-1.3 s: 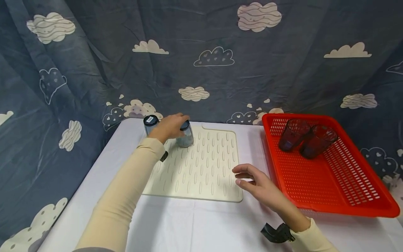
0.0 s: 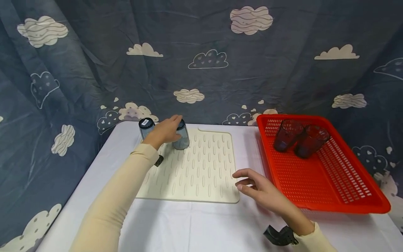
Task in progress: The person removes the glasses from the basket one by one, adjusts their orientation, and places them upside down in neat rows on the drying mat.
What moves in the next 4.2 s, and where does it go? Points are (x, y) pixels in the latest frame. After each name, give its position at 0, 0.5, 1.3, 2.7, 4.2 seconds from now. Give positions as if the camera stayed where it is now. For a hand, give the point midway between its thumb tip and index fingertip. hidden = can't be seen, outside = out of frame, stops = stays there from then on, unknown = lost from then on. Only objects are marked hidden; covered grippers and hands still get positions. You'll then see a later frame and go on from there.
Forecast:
left hand: (188, 125) (189, 121) (193, 142) (222, 157) (232, 162)
right hand: (241, 181) (241, 179) (251, 175) (316, 134) (316, 134)

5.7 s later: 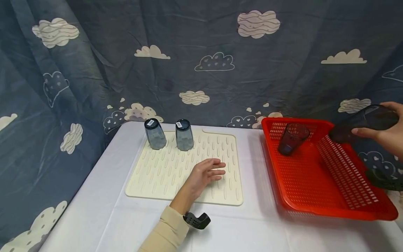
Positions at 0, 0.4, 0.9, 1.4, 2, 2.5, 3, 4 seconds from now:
smoky blue drinking glass: (362, 123) (354, 120) (314, 126) (267, 131) (228, 141) (221, 151) (219, 153) (213, 160)
left hand: (224, 160) (222, 161) (219, 162) (209, 163) (204, 165) (204, 164) (207, 160) (206, 158)
right hand: (375, 113) (366, 109) (320, 119) (273, 128) (240, 139) (233, 147) (232, 149) (230, 158)

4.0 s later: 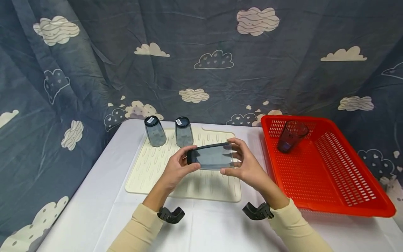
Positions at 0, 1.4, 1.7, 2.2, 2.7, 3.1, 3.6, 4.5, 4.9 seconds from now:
smoky blue drinking glass: (212, 157) (216, 151) (218, 145) (214, 127) (212, 121) (213, 126) (213, 129) (214, 136) (215, 137)
left hand: (205, 155) (211, 143) (216, 135) (219, 119) (218, 112) (221, 117) (222, 120) (223, 129) (223, 129)
right hand: (229, 155) (232, 155) (233, 152) (235, 152) (238, 157) (241, 157) (244, 158) (245, 161) (246, 163)

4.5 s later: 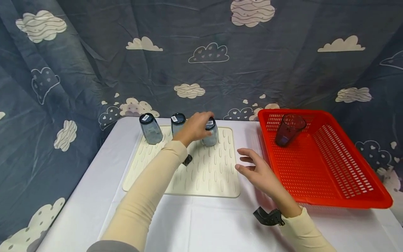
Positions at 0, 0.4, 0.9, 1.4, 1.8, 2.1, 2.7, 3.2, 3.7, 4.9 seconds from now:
left hand: (219, 125) (219, 125) (220, 124) (222, 122) (221, 122) (219, 130) (203, 143) (206, 153) (203, 156) (199, 159)
right hand: (242, 158) (243, 159) (242, 161) (244, 161) (245, 162) (250, 166) (272, 154) (283, 147) (294, 135) (295, 123)

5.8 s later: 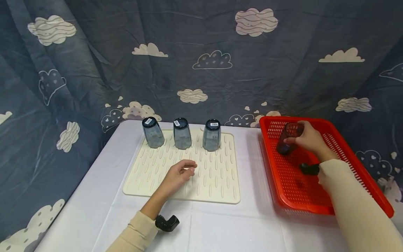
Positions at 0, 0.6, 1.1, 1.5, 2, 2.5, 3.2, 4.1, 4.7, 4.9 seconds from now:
smoky blue drinking glass: (290, 138) (305, 128) (311, 121) (297, 119) (268, 132) (238, 150) (221, 159) (212, 166) (205, 165) (205, 161)
left hand: (201, 166) (197, 160) (187, 159) (191, 160) (193, 161) (194, 162) (196, 164) (206, 166) (199, 160) (198, 155)
right hand: (296, 131) (313, 120) (319, 110) (305, 111) (279, 127) (251, 144) (235, 154) (228, 159) stops

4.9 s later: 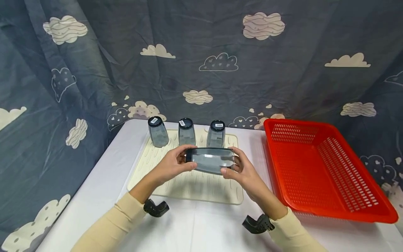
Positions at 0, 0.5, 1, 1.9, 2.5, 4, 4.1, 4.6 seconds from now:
smoky blue drinking glass: (211, 160) (213, 154) (209, 153) (197, 152) (171, 145) (148, 153) stops
left hand: (203, 155) (206, 146) (206, 144) (196, 142) (175, 137) (153, 145) (153, 146) (156, 147)
right hand: (230, 158) (228, 158) (224, 160) (216, 159) (226, 174) (236, 168) stops

